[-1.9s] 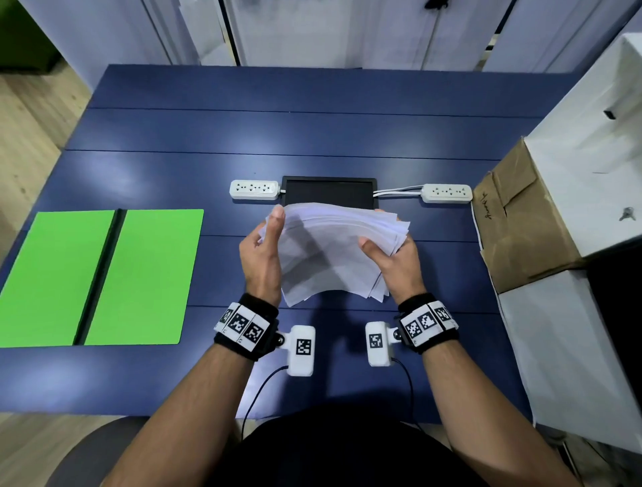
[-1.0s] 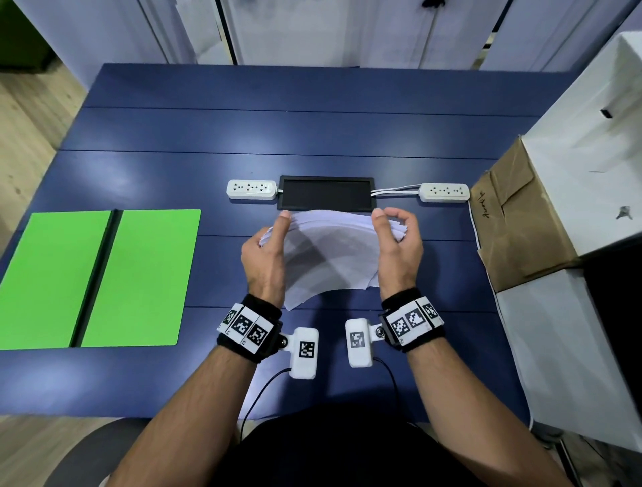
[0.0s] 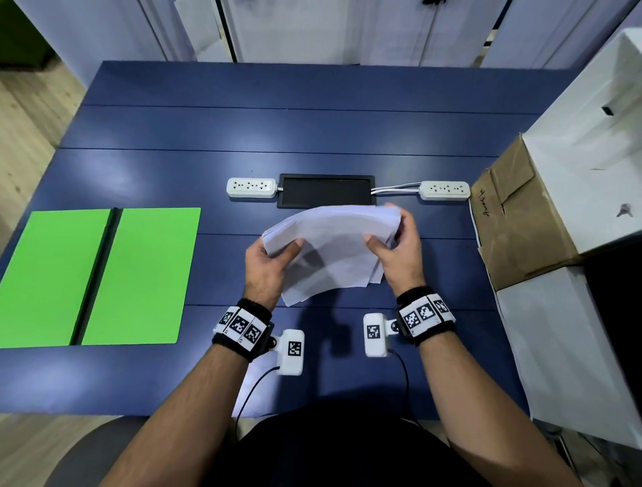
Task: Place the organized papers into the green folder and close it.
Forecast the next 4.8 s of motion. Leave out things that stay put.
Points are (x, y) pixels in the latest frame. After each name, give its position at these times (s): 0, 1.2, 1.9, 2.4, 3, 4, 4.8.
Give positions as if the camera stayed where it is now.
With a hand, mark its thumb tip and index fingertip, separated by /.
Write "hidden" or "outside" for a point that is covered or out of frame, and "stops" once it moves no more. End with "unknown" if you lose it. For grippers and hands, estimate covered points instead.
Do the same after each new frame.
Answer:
stack of white papers: (331, 249) (323, 253) (326, 234) (320, 253) (319, 268) (317, 262) (314, 260)
left hand: (300, 243)/(295, 232) (294, 224)/(275, 202) (274, 220)/(266, 225) (267, 281)/(268, 267) (270, 292)/(265, 276) (268, 284)/(264, 270) (244, 256)/(248, 264)
right hand: (366, 239)/(384, 213) (355, 267)/(357, 257) (384, 267)/(412, 249) (380, 264)/(379, 250) (368, 288)/(376, 267) (378, 250)/(373, 251) (383, 249)/(375, 262)

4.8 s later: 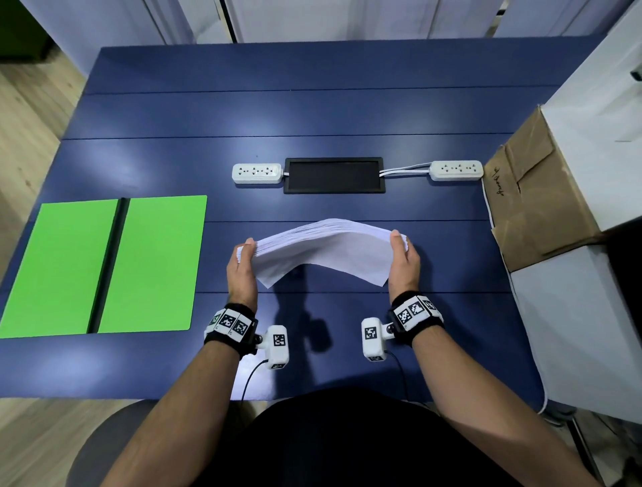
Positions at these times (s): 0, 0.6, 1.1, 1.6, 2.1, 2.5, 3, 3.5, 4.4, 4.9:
stack of white papers: (323, 245) (323, 243) (324, 245) (329, 247) (341, 223) (322, 234) (326, 235) (324, 239) (329, 235) (325, 243)
left hand: (252, 242)/(257, 250) (266, 258)/(262, 255) (274, 268)/(268, 255) (323, 234)/(332, 217) (297, 223)/(295, 217) (294, 255)/(289, 241) (303, 241)/(293, 228) (264, 205)/(273, 233) (304, 236)/(291, 229) (306, 262)/(301, 247)
right hand: (394, 232)/(386, 245) (386, 247)/(387, 244) (385, 252)/(385, 240) (388, 255)/(387, 243) (375, 237)/(391, 215) (354, 241)/(360, 227) (353, 234)/(367, 214) (370, 208)/(373, 201) (367, 232)/(374, 213) (358, 252)/(363, 233)

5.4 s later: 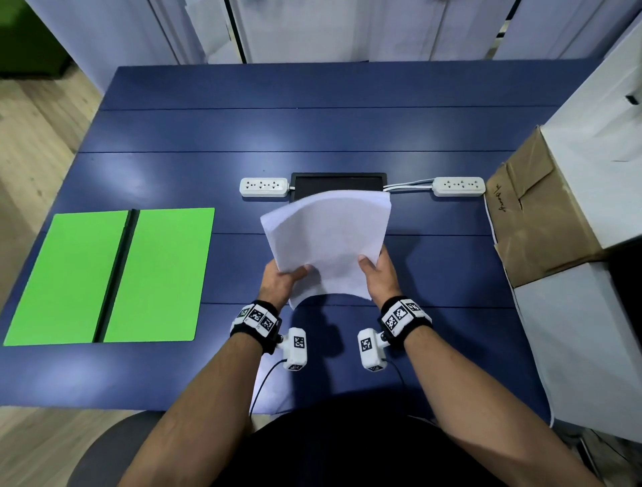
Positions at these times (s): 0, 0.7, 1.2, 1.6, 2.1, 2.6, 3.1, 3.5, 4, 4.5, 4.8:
stack of white papers: (329, 244) (310, 302) (338, 303) (349, 309) (334, 308) (314, 301) (312, 302) (313, 304) hidden hidden hidden
green folder with black spine: (117, 274) (117, 274) (116, 276) (218, 298) (258, 304) (267, 307) (267, 307) (269, 309) (316, 303) (320, 306) (311, 303)
left hand: (309, 269)/(304, 260) (289, 311)/(289, 297) (179, 333)/(188, 305) (266, 357)/(288, 327) (241, 348)/(234, 312) (248, 349)/(242, 314) (217, 351)/(180, 338) (170, 337)/(162, 346) (307, 326)/(311, 331) (295, 332)/(270, 341) (280, 336)/(255, 332)
right hand: (360, 257)/(362, 243) (334, 303)/(335, 290) (363, 305)/(366, 291) (374, 312)/(377, 299) (356, 311)/(358, 299) (333, 304)/(338, 295) (347, 300)/(360, 298) (363, 311)/(361, 308) (378, 304)/(368, 306) (362, 307)/(358, 309) (351, 311)/(352, 308)

